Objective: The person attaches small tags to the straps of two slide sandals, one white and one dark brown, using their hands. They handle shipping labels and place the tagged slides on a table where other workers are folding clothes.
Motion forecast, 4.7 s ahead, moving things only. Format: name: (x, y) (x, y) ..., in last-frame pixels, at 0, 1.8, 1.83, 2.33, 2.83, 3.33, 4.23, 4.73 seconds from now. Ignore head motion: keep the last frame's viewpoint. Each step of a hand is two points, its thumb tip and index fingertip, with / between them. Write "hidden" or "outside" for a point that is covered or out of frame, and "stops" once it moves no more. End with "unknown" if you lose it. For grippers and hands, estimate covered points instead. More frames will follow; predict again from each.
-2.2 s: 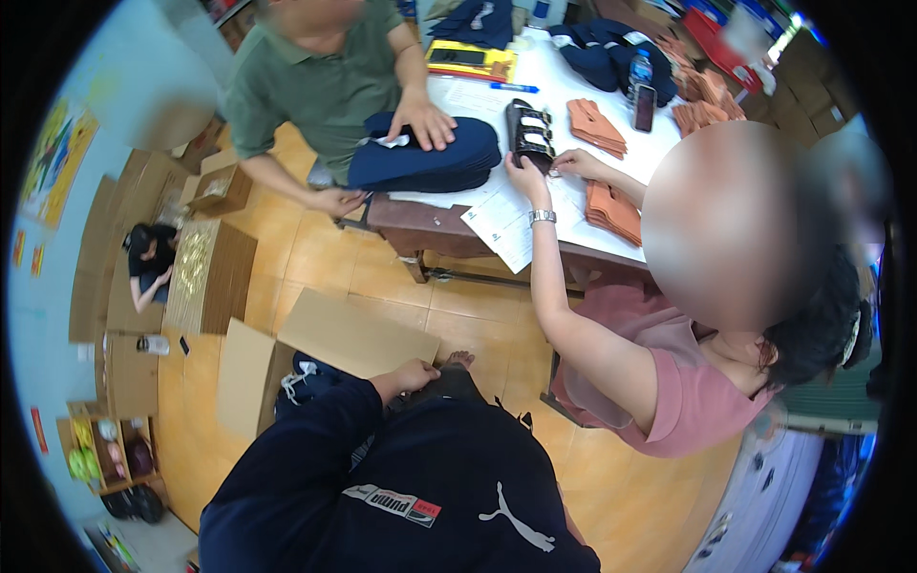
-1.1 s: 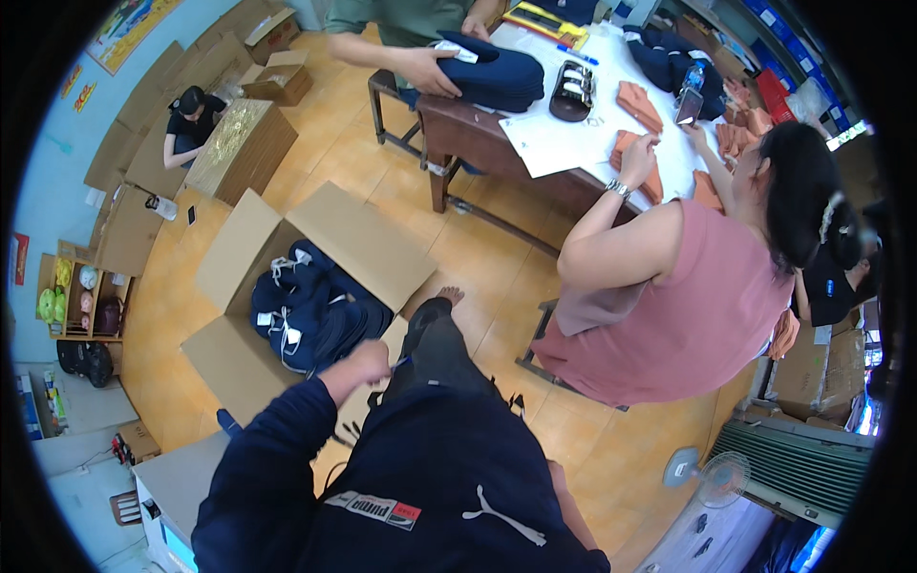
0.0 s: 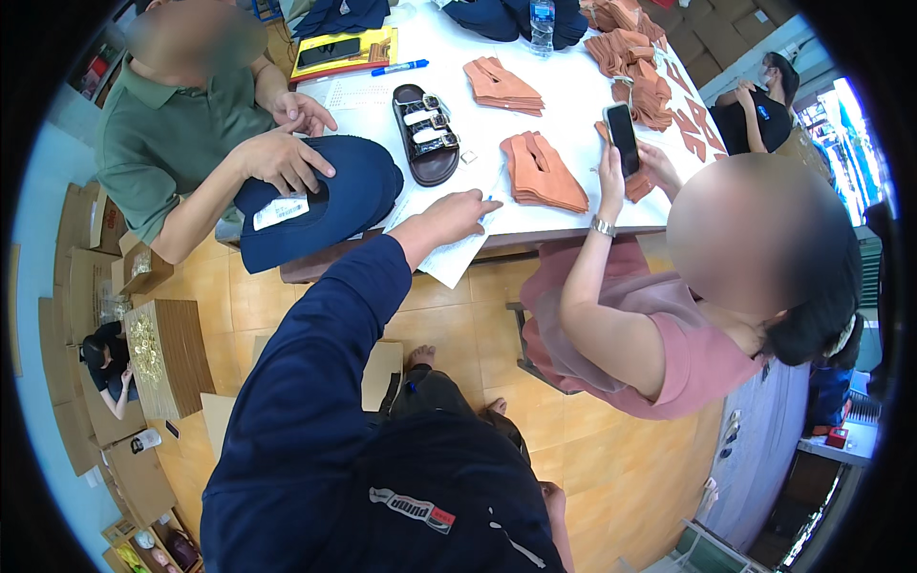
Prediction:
dark brown slide sandal with three buckled straps: (426, 135) (426, 135) (426, 135) (421, 133) (452, 147) (502, 407) (516, 445) (520, 441)
left hand: (483, 227)/(487, 215) (424, 325)/(422, 318) (425, 323)/(423, 316) (418, 328)/(419, 323) (419, 207)/(420, 205) (474, 162)/(470, 146) (461, 150)/(462, 144) (459, 146)/(464, 144)
right hand: (540, 486)/(538, 485) (468, 167)/(468, 146) (468, 167)/(469, 146) (450, 155)/(455, 134) (496, 183)/(506, 163) (538, 447)/(540, 424) (541, 478)/(546, 462) (547, 478)/(552, 461)

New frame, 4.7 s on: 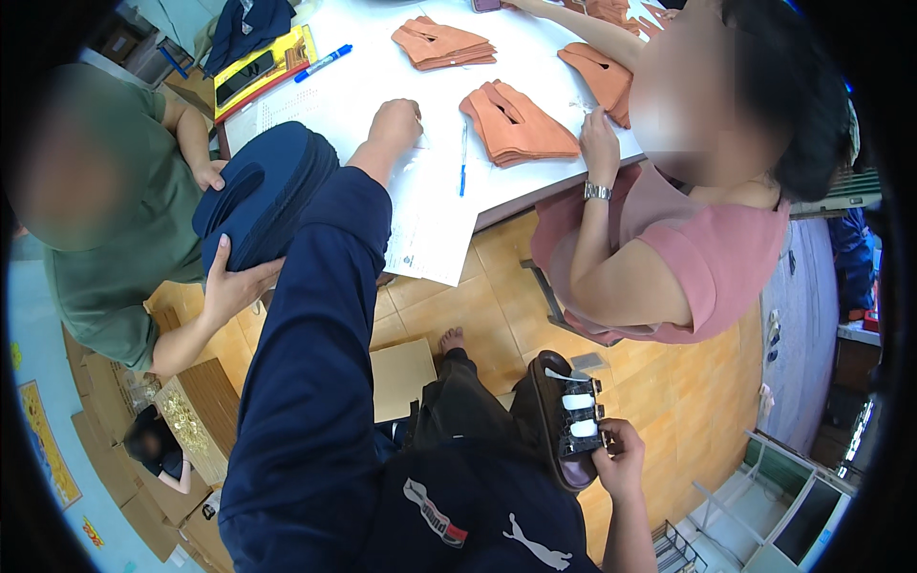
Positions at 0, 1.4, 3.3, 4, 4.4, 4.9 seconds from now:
dark brown slide sandal with three buckled straps: (565, 420) (640, 471) outside outside stops
left hand: (411, 124)/(415, 120) (669, 474)/(669, 470) outside outside outside outside
right hand: (601, 449)/(603, 431) (646, 495)/(651, 488) outside outside stops

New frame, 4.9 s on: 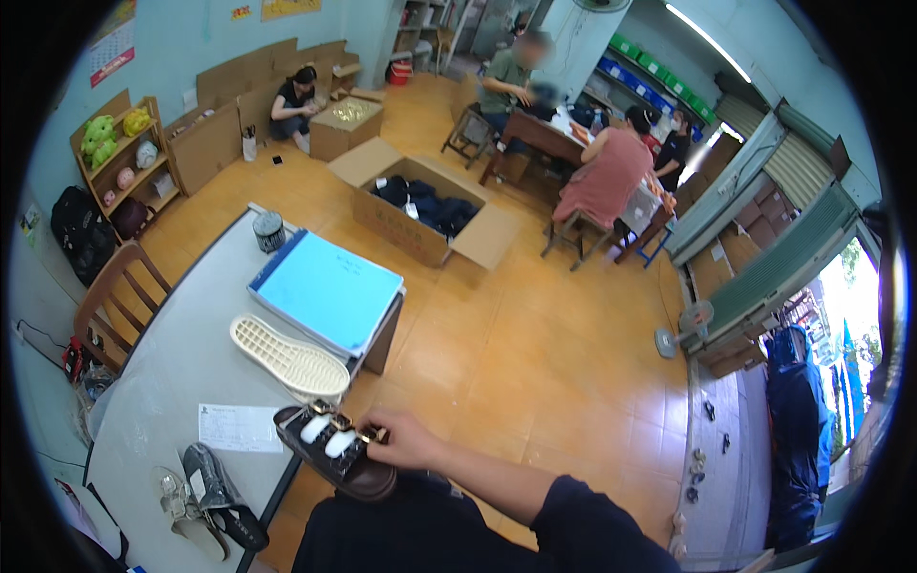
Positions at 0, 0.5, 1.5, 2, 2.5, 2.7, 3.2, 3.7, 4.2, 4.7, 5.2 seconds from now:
dark brown slide sandal with three buckled straps: (334, 448) (339, 427) (576, 247) (578, 204) (576, 192) (577, 192) (582, 198) (584, 208) (591, 241) stops
small gold buckle: hidden hidden hidden hidden hidden hidden hidden hidden (581, 270) (593, 255) (601, 239)
right hand: (370, 445)/(360, 427) (374, 424)/(366, 407) (590, 259)/(589, 256) (590, 217)/(590, 214) (588, 203)/(587, 201) (589, 202)/(588, 200) (592, 205)/(589, 203) (589, 208)/(584, 204) (597, 238)/(589, 234) stops

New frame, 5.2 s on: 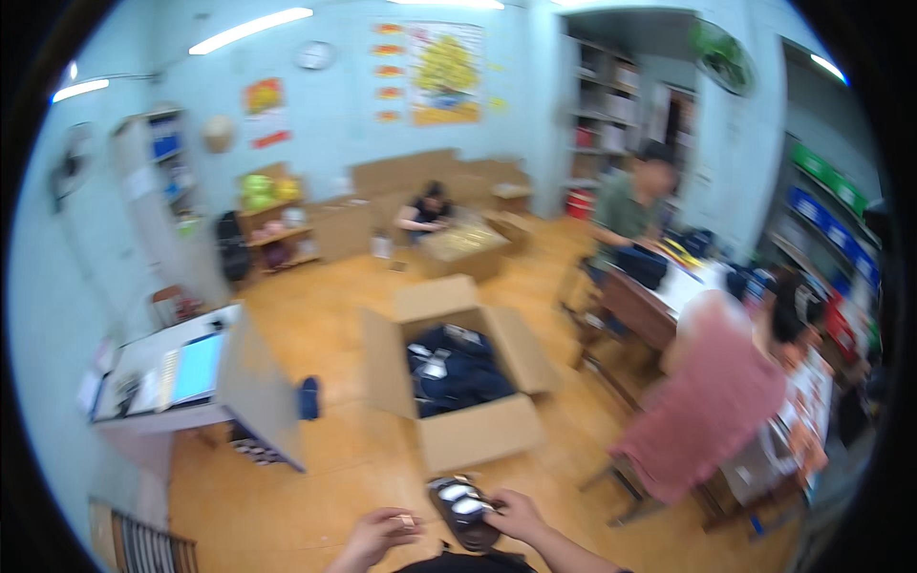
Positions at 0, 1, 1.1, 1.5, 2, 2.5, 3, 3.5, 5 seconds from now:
dark brown slide sandal with three buckled straps: (463, 511) (453, 497) (457, 492) (454, 501) (451, 511) (475, 502) (456, 496) (339, 486) (175, 347)
small gold buckle: (407, 520) hidden hidden hidden (246, 364) (263, 441) (281, 493) (296, 529) (128, 387)
left hand: (406, 521)/(410, 516) (416, 524)/(423, 525) (419, 525)/(425, 527) (423, 526)/(428, 525) (246, 370)/(249, 356) (474, 512)/(476, 508) (449, 503)/(452, 503) (284, 526)/(293, 524) (127, 385)/(130, 388)
right hand: (487, 515)/(489, 501) (475, 522)/(478, 508) (475, 522)/(477, 507) (468, 519)/(470, 505) (471, 517)/(472, 506) (493, 514)/(494, 504) (479, 503)/(479, 494) (359, 485)/(359, 480) (179, 349)/(183, 342)

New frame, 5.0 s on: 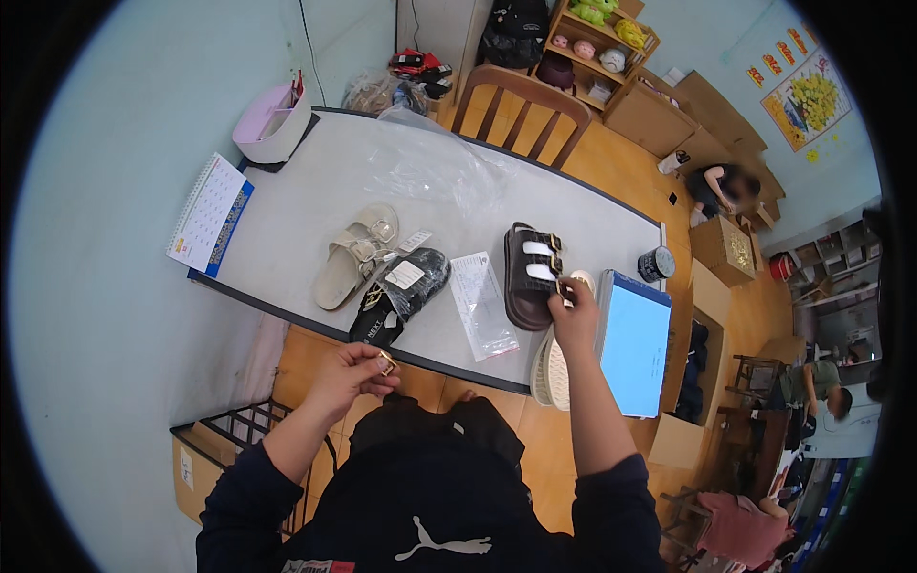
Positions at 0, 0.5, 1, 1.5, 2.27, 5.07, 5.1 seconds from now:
dark brown slide sandal with three buckled straps: (532, 275) (517, 243) stops
small gold buckle: (387, 362) (423, 353) (489, 343) (513, 358) (673, 512) hidden hidden
white paper label in clear zip bag: hidden hidden hidden hidden hidden (568, 519) (549, 531)
white paper label in clear zip bag: hidden hidden hidden hidden hidden (552, 540) (532, 552)
left hand: (384, 359)/(388, 358) (422, 350)/(424, 349) (491, 337)/(490, 339) (447, 349)/(447, 337) (635, 469)/(626, 475) (572, 530)/(559, 524) (551, 543)/(539, 538)
right hand: (557, 299)/(563, 282) (529, 288)/(537, 274) (498, 345)/(491, 342) (515, 357)/(508, 358) (688, 503)/(681, 503) (676, 442)/(668, 450) (660, 446)/(653, 454)

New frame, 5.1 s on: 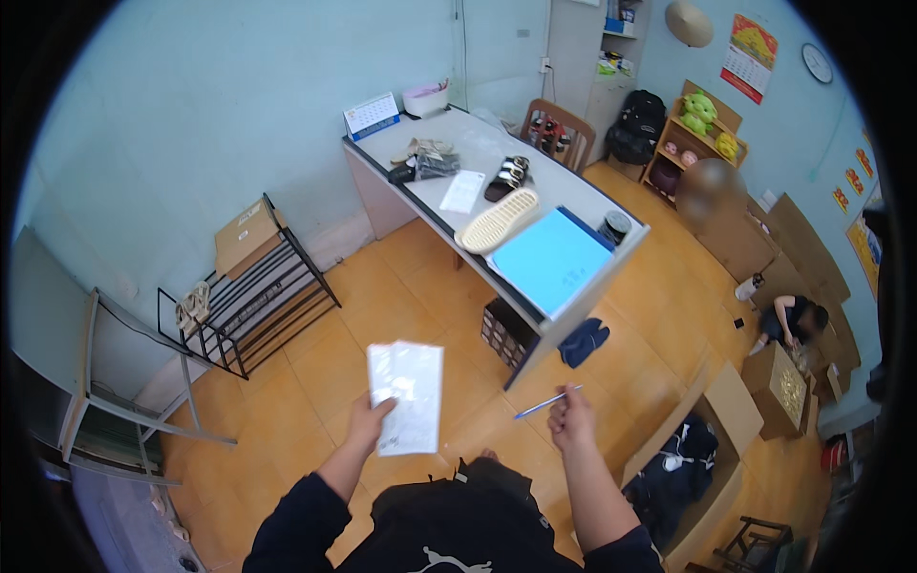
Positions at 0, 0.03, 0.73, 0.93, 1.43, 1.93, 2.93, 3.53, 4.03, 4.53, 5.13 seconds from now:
small gold buckle: hidden hidden hidden hidden hidden hidden (439, 164) (442, 166) (446, 160) (437, 159) (423, 151)
blue ballpoint pen: (547, 403) (528, 394) (440, 212) (431, 213) (433, 188) (423, 189) stops
white paper label in clear zip bag: (415, 400) (391, 395) (345, 194) (358, 180) (396, 153) (400, 156) (407, 166) (410, 164) (405, 140) (404, 133) (405, 130)
white paper label in clear zip bag: (381, 384) (357, 376) (330, 177) (347, 161) (399, 136) (402, 140) (393, 132) (393, 132) (393, 132) (393, 132) (384, 133)
left hand: (406, 402)/(404, 391) (379, 396)/(377, 387) (332, 194)/(334, 192) (345, 174)/(348, 172) (392, 142)/(399, 139) (396, 139)/(399, 138) (399, 139)/(411, 142) (408, 141)/(420, 145) (402, 124)/(412, 126) (410, 138)/(414, 135) (416, 148)/(419, 137)
right hand: (578, 388)/(565, 397) (554, 375)/(542, 384) (466, 208)/(456, 216) (454, 200)/(447, 213) (464, 190)/(452, 198) (461, 202)/(460, 215) (444, 161)/(446, 161) (445, 162)/(450, 164) (447, 155)/(454, 158) (436, 155)/(443, 159) (423, 148)/(426, 152)

